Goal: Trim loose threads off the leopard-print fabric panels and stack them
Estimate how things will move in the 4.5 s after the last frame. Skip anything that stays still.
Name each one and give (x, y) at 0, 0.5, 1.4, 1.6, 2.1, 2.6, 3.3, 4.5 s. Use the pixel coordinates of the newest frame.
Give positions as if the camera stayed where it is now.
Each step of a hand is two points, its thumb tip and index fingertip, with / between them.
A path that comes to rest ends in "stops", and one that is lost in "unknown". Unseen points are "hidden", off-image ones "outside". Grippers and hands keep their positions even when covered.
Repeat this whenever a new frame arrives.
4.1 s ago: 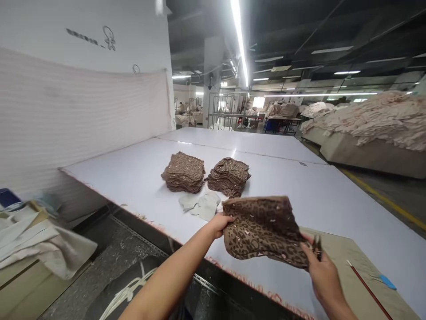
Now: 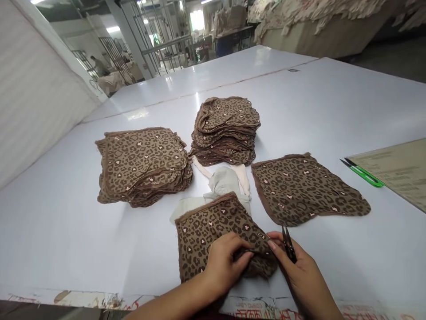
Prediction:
black thread snips: (289, 245) (285, 276) (274, 273) (274, 274) (276, 265) (271, 266) (271, 271) (275, 243)
left hand: (248, 254)/(250, 251) (249, 253)/(253, 254) (248, 254)/(251, 254) (251, 253)/(252, 255) (251, 251)/(251, 241) (247, 248)/(251, 248) (250, 254)/(254, 256) (242, 249)/(246, 251)
right hand: (270, 241)/(269, 237) (281, 269)/(274, 279) (267, 260)/(262, 281) (268, 259)/(263, 279) (275, 258)/(271, 279) (269, 258)/(263, 278) (264, 258)/(260, 278) (265, 242)/(264, 239)

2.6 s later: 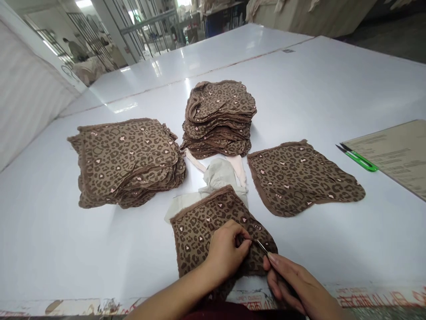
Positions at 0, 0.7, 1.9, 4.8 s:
black thread snips: (270, 260) (270, 264) (274, 235) hidden
pale grey cloth scrap: (217, 176) (217, 176) (217, 176) (235, 164)
left hand: (246, 242)/(249, 242) (249, 248)/(252, 250) (241, 244)/(245, 246) (224, 193)/(211, 174)
right hand: (269, 253)/(263, 272) (264, 252)/(259, 272) (263, 236)/(262, 232) unknown

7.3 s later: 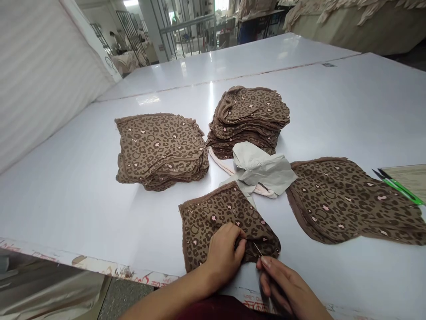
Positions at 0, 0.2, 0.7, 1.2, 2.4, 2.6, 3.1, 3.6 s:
black thread snips: (264, 260) (269, 258) (269, 256) (267, 255) (268, 256) (268, 256) (267, 258) (273, 256)
left hand: (241, 241)/(244, 241) (247, 243)/(247, 235) (247, 237)/(249, 238) (247, 239)/(249, 242) (248, 239)/(250, 243) (250, 241)/(251, 245) (251, 242)/(251, 249) (248, 242)/(251, 245)
right hand: (262, 256)/(257, 271) (267, 253)/(263, 269) (267, 251)/(263, 267) (265, 248)/(259, 264) (266, 248)/(261, 266) (266, 248)/(261, 265) (263, 249)/(266, 270) (271, 248)/(272, 270)

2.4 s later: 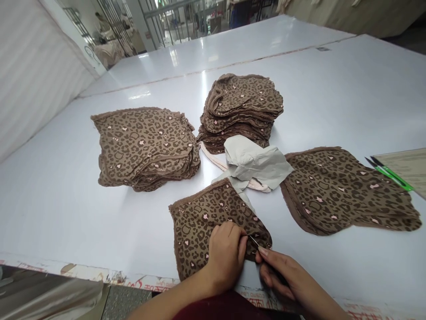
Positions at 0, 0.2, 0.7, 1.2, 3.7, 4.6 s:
leopard-print fabric panel: (214, 221) (214, 221) (214, 222) (214, 222) (365, 171) (342, 189)
black thread snips: (262, 252) (262, 253) (261, 255) (267, 253) outside hidden
left hand: (242, 236)/(244, 239) (243, 238)/(245, 242) (244, 239)/(245, 246) (242, 239)/(245, 242) (314, 171)/(310, 154) (333, 241)/(331, 215)
right hand: (259, 245)/(255, 263) (259, 245)/(255, 262) (256, 246)/(260, 266) (264, 245)/(266, 266) outside unknown

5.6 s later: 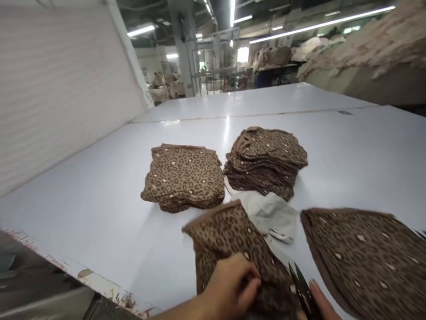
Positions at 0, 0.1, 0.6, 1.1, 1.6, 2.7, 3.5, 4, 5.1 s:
leopard-print fabric panel: (236, 258) (239, 276) (244, 277) stops
black thread snips: hidden hidden (326, 318) (315, 307) (329, 316) outside outside outside (313, 316)
left hand: (251, 277)/(255, 279) (263, 312)/(267, 313) (281, 317)/(275, 301) (281, 306)/(274, 289) (277, 299)/(278, 302) (272, 311)/(270, 302) (274, 309)/(277, 316) (277, 310)/(277, 318) (270, 307)/(273, 311)

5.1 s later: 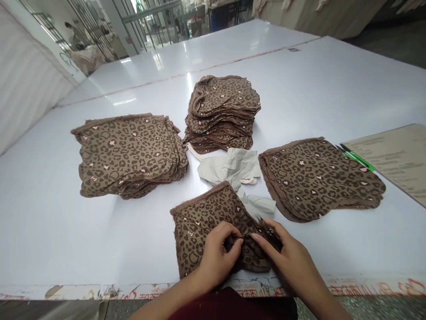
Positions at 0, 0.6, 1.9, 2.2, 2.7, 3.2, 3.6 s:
leopard-print fabric panel: (215, 228) (216, 229) (334, 251) (328, 207) (325, 181) (323, 169) (318, 179)
black thread snips: (269, 232) (287, 232) (375, 173) (400, 154) (420, 138) outside (397, 173)
pale grey cloth scrap: (234, 171) (234, 171) (236, 182) (275, 165) (304, 186) (274, 168) (259, 163)
left hand: (238, 240)/(240, 242) (238, 240)/(240, 236) (208, 227)/(203, 218) (235, 222)/(232, 211) (274, 184)/(282, 172) (245, 133)/(245, 124) (243, 149)/(238, 148)
right hand: (258, 235)/(263, 223) (275, 229)/(273, 225) (339, 192)/(330, 203) unknown

